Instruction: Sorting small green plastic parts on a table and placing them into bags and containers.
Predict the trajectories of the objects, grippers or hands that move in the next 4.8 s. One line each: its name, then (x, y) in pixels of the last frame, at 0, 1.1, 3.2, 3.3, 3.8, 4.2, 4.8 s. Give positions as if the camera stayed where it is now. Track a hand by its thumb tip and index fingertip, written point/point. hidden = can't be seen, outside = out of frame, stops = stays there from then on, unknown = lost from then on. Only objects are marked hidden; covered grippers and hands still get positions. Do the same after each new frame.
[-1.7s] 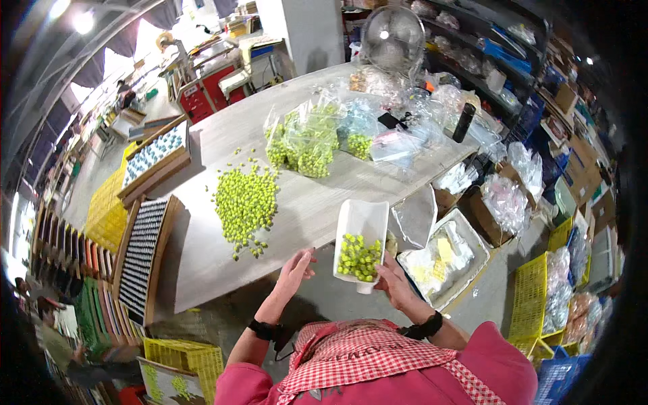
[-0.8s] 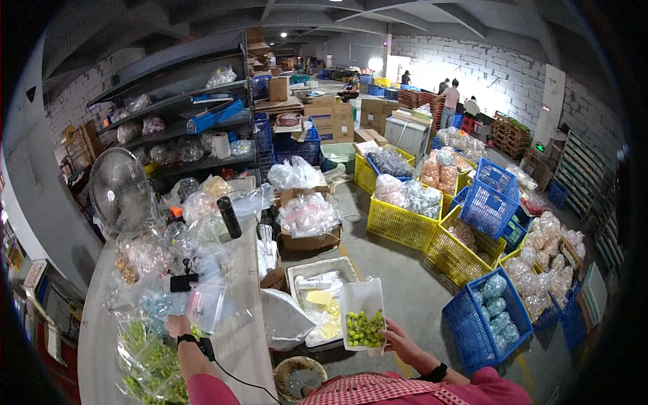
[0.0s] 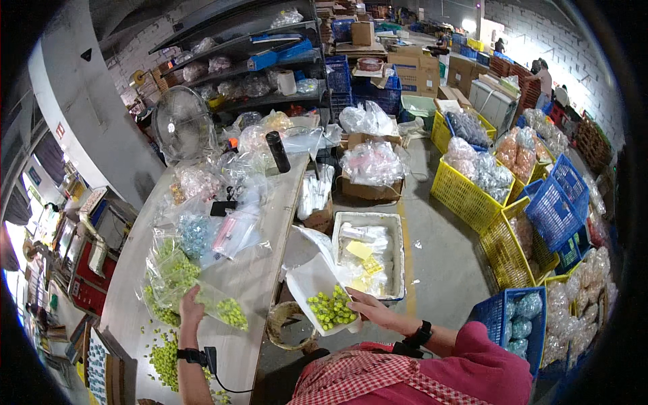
white plastic scoop: (321, 294) (243, 333) (225, 281) stops
small clear zip bag of green parts: (225, 309) (201, 336) (201, 345) (201, 346) (195, 354) (192, 364) (203, 376)
left hand: (199, 306)/(196, 287) (224, 343)/(214, 309) (213, 356)/(216, 343) (214, 356)/(217, 344) (229, 360)/(223, 353) (218, 363)/(216, 366) (222, 369)/(219, 373)
right hand: (351, 302)/(345, 289) (255, 326)/(251, 311) (227, 330)/(215, 336) (226, 329)/(214, 334) (220, 325)/(217, 323) (220, 319)/(216, 318) (226, 329)/(224, 326)

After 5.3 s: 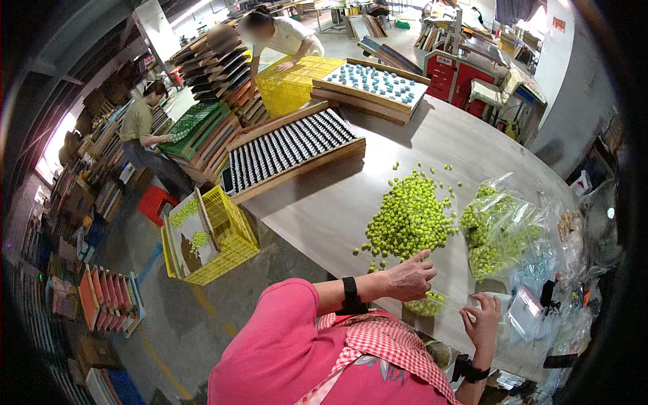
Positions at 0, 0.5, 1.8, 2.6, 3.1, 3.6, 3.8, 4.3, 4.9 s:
left hand: (422, 294)/(416, 288) (419, 295)/(415, 288) (420, 292)/(414, 290) (422, 292)/(417, 289) (419, 292)/(421, 291) (417, 293)/(424, 292) (417, 294)/(425, 293) (420, 294)/(432, 289) (422, 297)/(432, 289)
right hand: (462, 314)/(465, 312) (463, 313)/(465, 311) (464, 313)/(468, 311) (464, 313)/(468, 310) (463, 312)/(467, 310) (462, 314)/(466, 311) (461, 315)/(465, 312) (455, 317)/(461, 307) (428, 304)/(429, 297)

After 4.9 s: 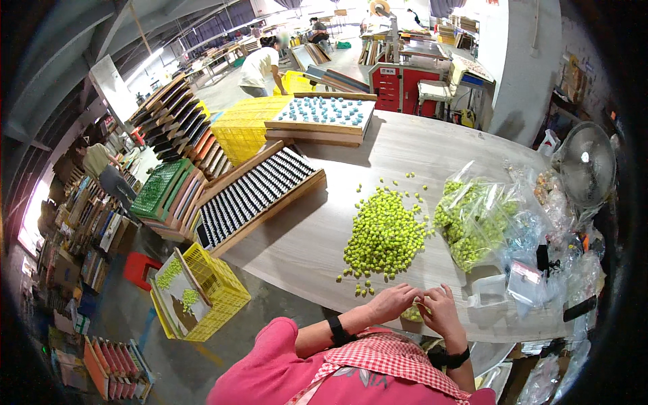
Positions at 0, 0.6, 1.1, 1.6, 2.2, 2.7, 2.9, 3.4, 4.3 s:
left hand: (413, 304)/(420, 294) (415, 304)/(419, 296) (410, 304)/(419, 296) (406, 305)/(418, 297) (407, 303)/(416, 298) (409, 301)/(408, 296) stops

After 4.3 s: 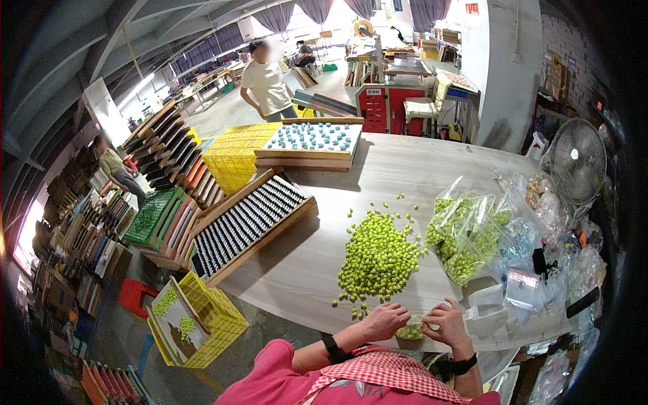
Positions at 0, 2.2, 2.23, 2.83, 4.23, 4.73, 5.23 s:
left hand: (403, 325)/(403, 318) (405, 321)/(405, 317) (405, 321)/(404, 317) (404, 319)/(400, 315) (412, 321)/(410, 319) (385, 319)/(385, 317) (415, 321)/(415, 320)

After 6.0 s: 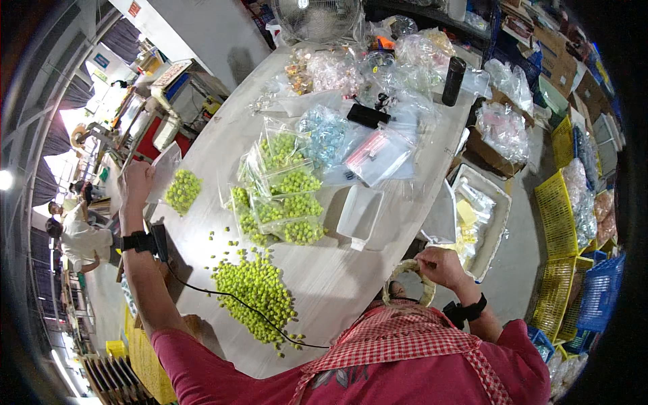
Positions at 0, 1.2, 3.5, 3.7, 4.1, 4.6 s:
small clear zip bag of green parts: (178, 185) (293, 215) hidden hidden hidden hidden
left hand: (154, 171)/(150, 175) (297, 266)/(298, 244) outside outside outside outside
right hand: (422, 264)/(420, 259) (417, 290)/(413, 284) (349, 398)/(348, 397) (341, 395)/(338, 396) (328, 376)/(325, 374) (364, 382)/(363, 381)

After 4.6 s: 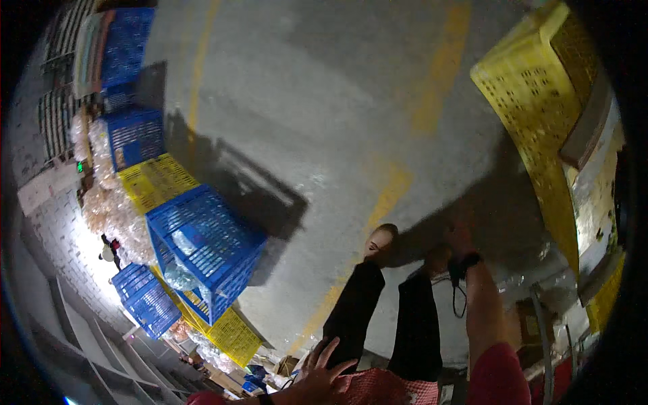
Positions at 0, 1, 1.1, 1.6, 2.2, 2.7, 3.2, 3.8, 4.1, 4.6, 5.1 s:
left hand: (350, 380)/(357, 360) (280, 303)/(285, 298) (252, 311)/(258, 297) (245, 281)/(251, 271) outside outside outside outside unknown
right hand: (447, 232)/(450, 221) (499, 286)/(499, 276) (487, 307)/(490, 296) outside/(430, 398) outside outside outside outside outside outside outside

